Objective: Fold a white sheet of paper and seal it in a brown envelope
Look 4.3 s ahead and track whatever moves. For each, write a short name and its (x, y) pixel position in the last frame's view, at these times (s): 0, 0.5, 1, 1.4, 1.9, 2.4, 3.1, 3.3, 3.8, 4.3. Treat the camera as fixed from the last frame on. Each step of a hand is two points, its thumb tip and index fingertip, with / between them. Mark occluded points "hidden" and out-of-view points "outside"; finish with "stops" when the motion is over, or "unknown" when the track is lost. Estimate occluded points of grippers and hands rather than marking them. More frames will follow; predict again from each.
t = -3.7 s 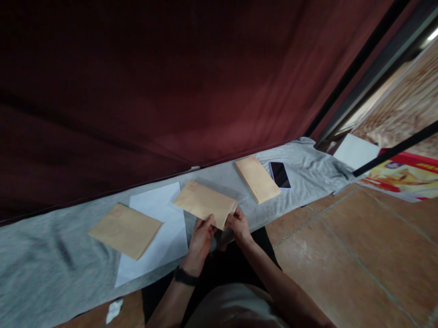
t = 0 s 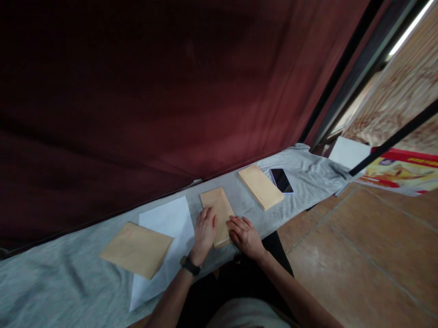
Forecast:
left hand: (218, 218)/(217, 210) (224, 202)/(225, 192) (227, 212)/(229, 200) (230, 227)/(233, 213) (232, 253)/(235, 235) (225, 250)/(232, 242) (225, 249)/(232, 242) (225, 250)/(232, 242) (225, 250)/(232, 242) (226, 249)/(229, 244)
right hand: (232, 234)/(226, 224) (232, 233)/(226, 223) (232, 234)/(227, 224) (235, 232)/(229, 228) (240, 215)/(232, 211) (219, 225)/(211, 218) (215, 234)/(206, 225) (213, 226)/(205, 218) (215, 226)/(207, 219) (238, 240)/(230, 233)

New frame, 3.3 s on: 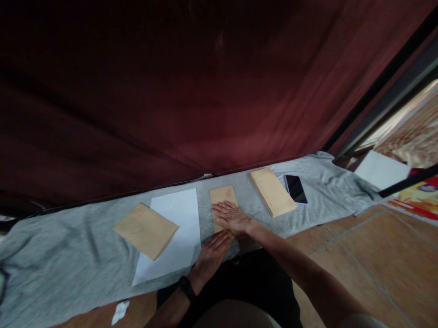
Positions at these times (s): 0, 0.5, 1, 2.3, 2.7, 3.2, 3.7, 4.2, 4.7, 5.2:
left hand: (226, 247)/(235, 241) (226, 247)/(234, 241) (228, 247)/(231, 242) (226, 237)/(229, 239) (224, 237)/(227, 237) (222, 237)/(227, 237) (222, 238)/(228, 235) (236, 255)/(237, 237) (230, 245)/(231, 231) (227, 211)/(226, 199)
right hand: (218, 221)/(211, 212) (220, 221)/(213, 213) (241, 240)/(234, 231) (242, 235)/(236, 233) (232, 240)/(227, 229) (232, 250)/(225, 235) (237, 251)/(230, 237) (240, 249)/(233, 235) (244, 248)/(237, 234) (243, 247)/(237, 234)

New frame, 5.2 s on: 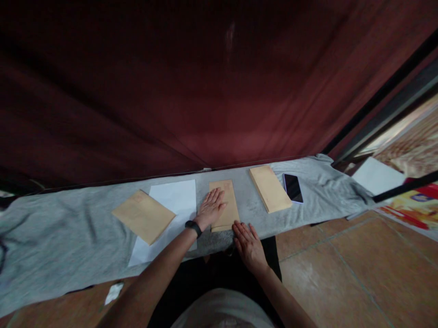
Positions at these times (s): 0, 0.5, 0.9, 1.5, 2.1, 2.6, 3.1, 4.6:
left hand: (224, 204)/(224, 193) (231, 197)/(234, 189) (232, 217)/(238, 209) (232, 251)/(234, 230) (224, 248)/(225, 230) (221, 249)/(222, 230) (222, 249)/(222, 230) (225, 250)/(221, 227)

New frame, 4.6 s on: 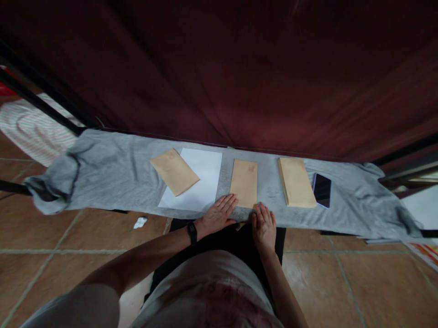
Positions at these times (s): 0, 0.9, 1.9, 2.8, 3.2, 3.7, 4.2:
brown envelope: (244, 183) (253, 172) (247, 176) stops
left hand: (235, 222)/(237, 202) (242, 196)/(246, 194) (249, 195)/(249, 198) (252, 180)/(259, 173) (252, 198)/(261, 189) (249, 215)/(257, 203) (248, 222)/(255, 209)
right hand: (255, 217)/(254, 205) (256, 190)/(256, 190) (258, 198)/(256, 192) (256, 199)/(254, 198) (256, 200)/(255, 198) (262, 201)/(258, 199) (258, 204)/(253, 197)

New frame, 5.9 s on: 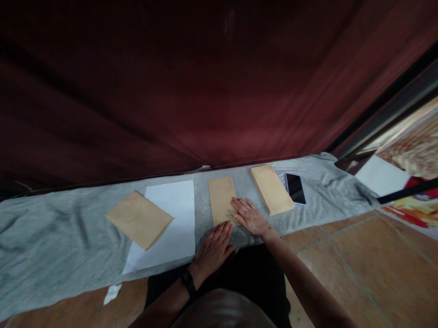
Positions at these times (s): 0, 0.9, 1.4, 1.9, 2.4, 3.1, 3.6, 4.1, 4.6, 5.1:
left hand: (233, 247)/(234, 228) (225, 246)/(226, 231) (239, 210)/(238, 198) (230, 197)/(226, 185) (235, 207)/(236, 195) (241, 239)/(243, 219) (232, 245)/(235, 226) (225, 248)/(224, 230) (220, 222)/(226, 213) (225, 216)/(223, 215)
right hand: (235, 217)/(231, 203) (245, 239)/(240, 223) (244, 238)/(239, 224) (245, 237)/(240, 223) (245, 237)/(239, 223) (245, 236)/(240, 223) (232, 241)/(230, 225) (244, 234)/(241, 220) (239, 223)/(235, 214) (233, 222)/(231, 223)

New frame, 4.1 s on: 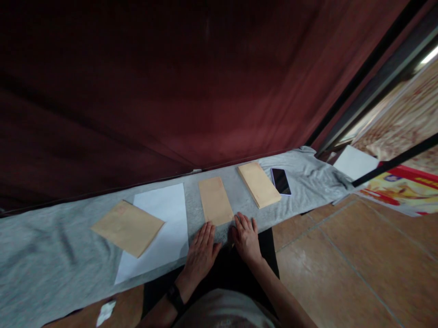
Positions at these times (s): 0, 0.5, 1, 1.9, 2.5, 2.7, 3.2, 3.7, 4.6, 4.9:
left hand: (218, 245)/(216, 228) (211, 221)/(217, 212) (215, 214)/(214, 214) (229, 238)/(226, 219) (224, 243)/(216, 222) (219, 222)/(219, 210) (220, 203)/(222, 192) (226, 193)/(228, 184) (228, 217)/(235, 204) (228, 222)/(237, 213)
right hand: (236, 229)/(232, 217) (229, 219)/(225, 211) (223, 219)/(222, 220) (231, 226)/(228, 217) (234, 232)/(230, 218) (234, 231)/(230, 218) (234, 230)/(231, 217) (234, 229)/(230, 217) (234, 230)/(230, 217) (237, 235)/(231, 225)

